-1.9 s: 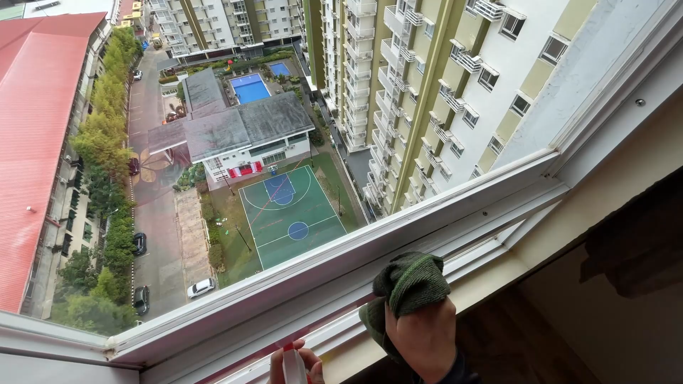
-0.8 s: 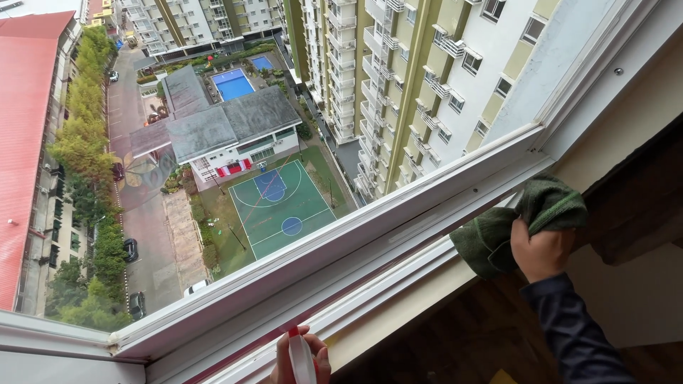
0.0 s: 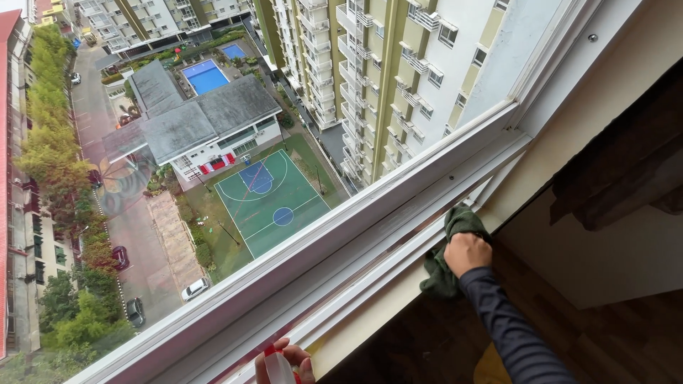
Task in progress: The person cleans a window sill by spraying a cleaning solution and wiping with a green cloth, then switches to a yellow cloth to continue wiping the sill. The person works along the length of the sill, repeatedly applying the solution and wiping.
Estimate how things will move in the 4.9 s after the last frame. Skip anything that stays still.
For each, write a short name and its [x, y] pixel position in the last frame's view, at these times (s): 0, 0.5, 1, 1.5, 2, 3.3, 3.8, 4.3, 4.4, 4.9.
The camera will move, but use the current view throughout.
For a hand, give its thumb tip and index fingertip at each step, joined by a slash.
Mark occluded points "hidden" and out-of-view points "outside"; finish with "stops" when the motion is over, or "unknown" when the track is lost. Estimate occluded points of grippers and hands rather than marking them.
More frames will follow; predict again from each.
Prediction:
dark green cloth: [454, 243] [450, 251] [456, 248] [457, 250] [451, 254] [467, 233] [465, 231] [401, 283] [372, 310] [386, 291]
yellow spray bottle with white and red nozzle: [279, 369] [281, 368] [275, 381] [265, 381] [269, 379] hidden hidden outside stops
left hand: [311, 358]/[288, 343] [314, 367]/[296, 345] [304, 371]/[286, 355] stops
right hand: [455, 245]/[460, 252] [453, 256]/[455, 267] [462, 256]/[456, 262] [448, 259]/[445, 272] [442, 271]/[437, 283] [461, 234]/[469, 248] [456, 244]/[458, 256] [402, 300]/[406, 316] [374, 322]/[385, 327] [387, 315]/[391, 328]

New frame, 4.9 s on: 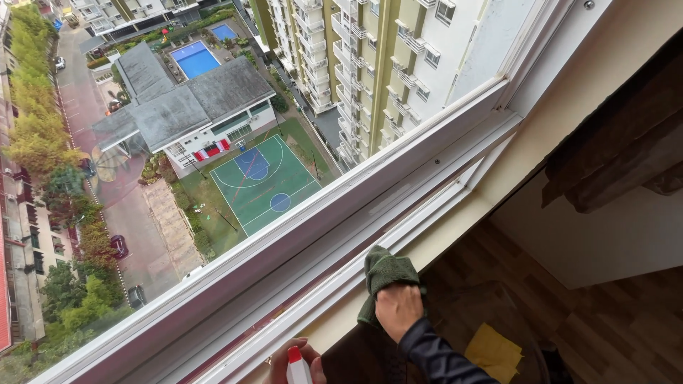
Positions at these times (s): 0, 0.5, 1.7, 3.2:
dark green cloth: [386, 275] [418, 255] [460, 246] [463, 328]
yellow spray bottle with white and red nozzle: [299, 370] [299, 363] [282, 360] [446, 309]
left hand: [319, 355]/[306, 344] [320, 352]/[308, 340] [310, 351]/[292, 335] [465, 275]/[458, 276]
right hand: [388, 299]/[392, 311] [420, 272]/[416, 276] [454, 267]/[455, 269] [448, 336]/[467, 356]

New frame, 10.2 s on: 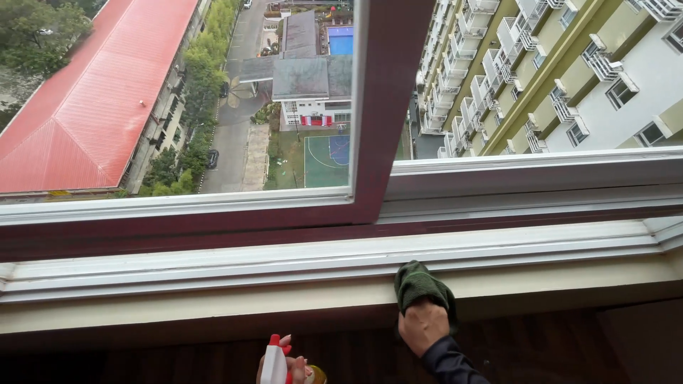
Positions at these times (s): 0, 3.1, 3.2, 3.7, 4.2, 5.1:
dark green cloth: [423, 291] [518, 288] [521, 290] [377, 294] [305, 283] [446, 272]
yellow spray bottle with white and red nozzle: [280, 367] [335, 360] [335, 364] [336, 366] [300, 378] [324, 369]
left hand: [302, 356]/[286, 336] [354, 364]/[350, 345] [355, 364]/[349, 342] [344, 346]/[346, 340] [321, 365]/[306, 347] [343, 353]/[327, 337]
right hand: [405, 310]/[411, 315] [497, 296]/[492, 306] [500, 298]/[494, 309] [358, 304]/[353, 299] [291, 303]/[294, 310] [422, 309]/[424, 295]

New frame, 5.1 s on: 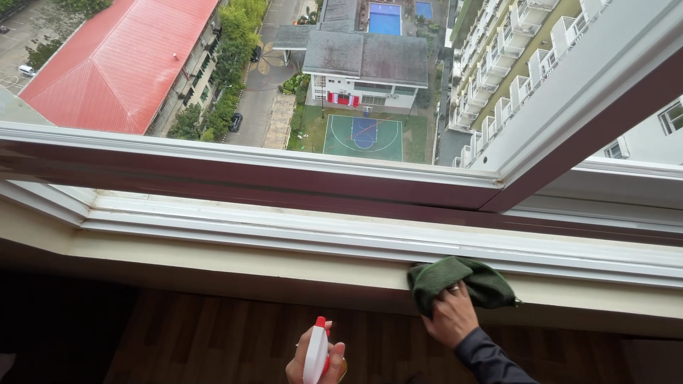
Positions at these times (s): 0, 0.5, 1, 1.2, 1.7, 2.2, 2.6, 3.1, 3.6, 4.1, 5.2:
dark green cloth: [456, 281] [304, 263] [501, 296] [534, 295] [337, 251] [295, 232] [444, 263] [510, 272] [403, 266] [352, 263] [269, 236]
yellow spray bottle with white and red nozzle: [318, 357] [296, 373] [318, 337] [315, 332] [309, 328] [304, 333] [325, 323] [303, 308] [309, 309] [297, 307] [279, 314]
left hand: [339, 345]/[326, 327] [323, 362]/[306, 340] [336, 309]/[327, 307] [331, 299]/[323, 307] [327, 312]/[317, 308] [323, 316]/[311, 308] [335, 297]/[326, 292] [301, 270]/[302, 277] [308, 271]/[306, 277] [294, 269]/[292, 279] [276, 286]/[261, 283]
right hand: [424, 313]/[428, 299] [289, 287]/[272, 280] [487, 319]/[484, 309] [520, 319]/[517, 305] [333, 283]/[324, 266] [299, 266]/[285, 250] [446, 289]/[441, 280] [503, 305]/[488, 278] [416, 303]/[394, 280] [369, 296]/[348, 280] [282, 265]/[270, 247]

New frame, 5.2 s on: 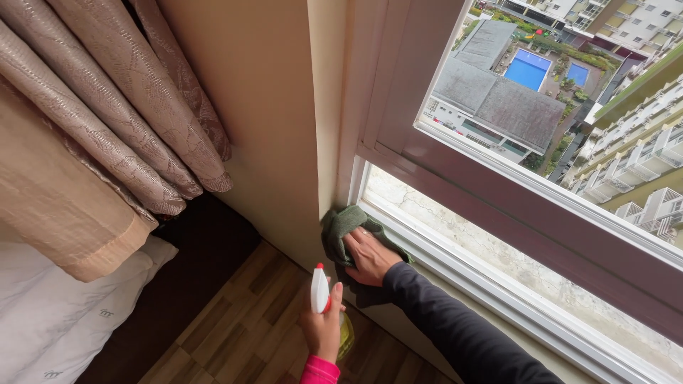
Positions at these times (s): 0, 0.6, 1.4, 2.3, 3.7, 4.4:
dark green cloth: [350, 237] [329, 232] outside [317, 225] outside [413, 314]
yellow spray bottle with white and red nozzle: [329, 313] [309, 328] [338, 335] [310, 328] [328, 334] [310, 330]
left hand: [338, 286]/[325, 275] [326, 308]/[315, 299] [360, 324]/[355, 312] [327, 313]/[321, 303] [350, 323]/[346, 311] [331, 318]/[327, 306]
right hand: [348, 269]/[346, 247] [327, 258]/[321, 235] outside [320, 254]/[307, 234] outside [410, 335]/[404, 325]

